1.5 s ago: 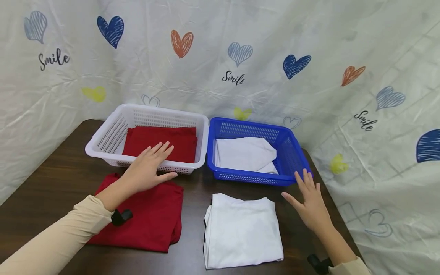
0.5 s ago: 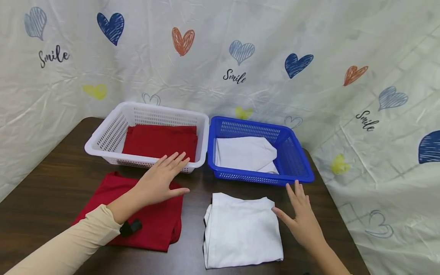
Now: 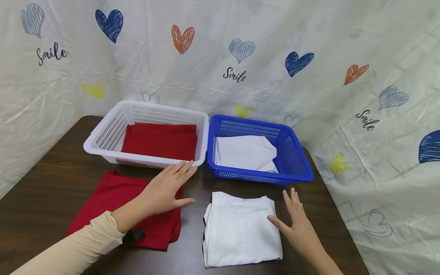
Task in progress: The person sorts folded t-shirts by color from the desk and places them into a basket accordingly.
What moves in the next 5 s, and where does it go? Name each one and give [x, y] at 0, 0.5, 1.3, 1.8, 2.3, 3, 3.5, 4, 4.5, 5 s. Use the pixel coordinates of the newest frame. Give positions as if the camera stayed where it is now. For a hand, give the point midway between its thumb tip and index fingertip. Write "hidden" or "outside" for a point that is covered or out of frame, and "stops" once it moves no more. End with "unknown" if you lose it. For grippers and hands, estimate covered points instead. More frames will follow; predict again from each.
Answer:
left hand: [200, 186] [205, 194] [212, 205] [215, 209] [216, 211] [215, 213] [216, 213] [221, 215] [224, 214] [225, 213]
right hand: [282, 203] [278, 209] [276, 219] [275, 221] [280, 219] [281, 222] [276, 226] [270, 228] stops

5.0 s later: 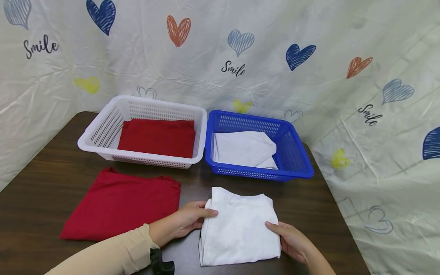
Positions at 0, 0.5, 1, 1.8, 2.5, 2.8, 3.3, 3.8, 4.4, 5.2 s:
folded white t-shirt: [240, 227] [239, 227] [241, 224] [245, 197] [251, 175] [252, 164] [252, 149] [253, 141] [256, 135] [260, 129]
left hand: [223, 211] [223, 213] [222, 208] [221, 181] [227, 159] [228, 148] [229, 133] [230, 126] [234, 119] [238, 114]
right hand: [268, 225] [269, 226] [273, 224] [283, 200] [291, 179] [291, 168] [290, 152] [289, 143] [292, 138] [293, 131]

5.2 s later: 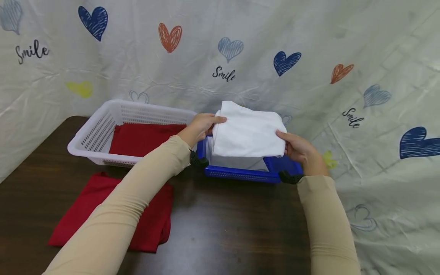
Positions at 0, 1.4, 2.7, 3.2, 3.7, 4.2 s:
folded white t-shirt: [250, 131] [248, 138] [245, 149] [244, 150] stops
left hand: [228, 117] [228, 125] [231, 138] [229, 140] [228, 141] [225, 139]
right hand: [281, 133] [276, 138] [271, 148] [272, 151] [273, 151] [277, 151]

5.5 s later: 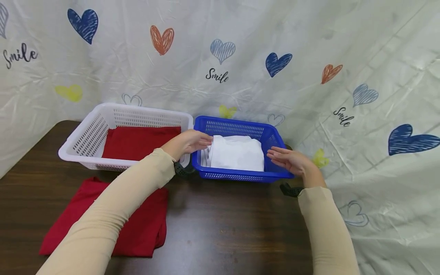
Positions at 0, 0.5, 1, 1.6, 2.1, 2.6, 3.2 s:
left hand: [217, 137] [210, 141] [196, 154] [156, 166] [117, 178] [82, 185] [53, 190]
right hand: [280, 150] [279, 150] [271, 167] [241, 183] [216, 197] [198, 205] [187, 209]

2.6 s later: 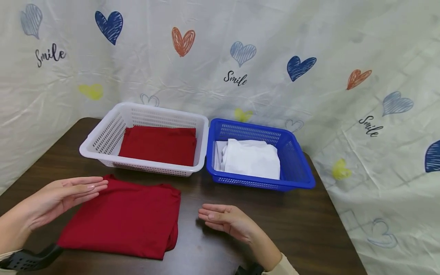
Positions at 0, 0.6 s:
left hand: [100, 182] [73, 186]
right hand: [211, 211] [200, 213]

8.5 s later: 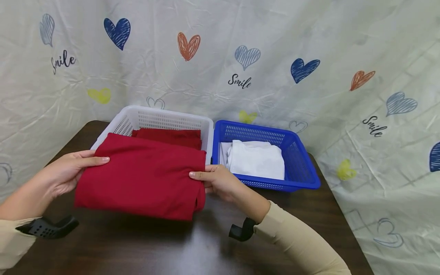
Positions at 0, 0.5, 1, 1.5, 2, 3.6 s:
folded red t-shirt: [143, 176] [146, 165] [149, 150] [153, 139] [157, 130] [161, 120]
left hand: [112, 156] [117, 145] [120, 130] [126, 119] [131, 108] [139, 100]
right hand: [195, 175] [197, 163] [198, 149] [201, 136] [204, 125] [201, 118]

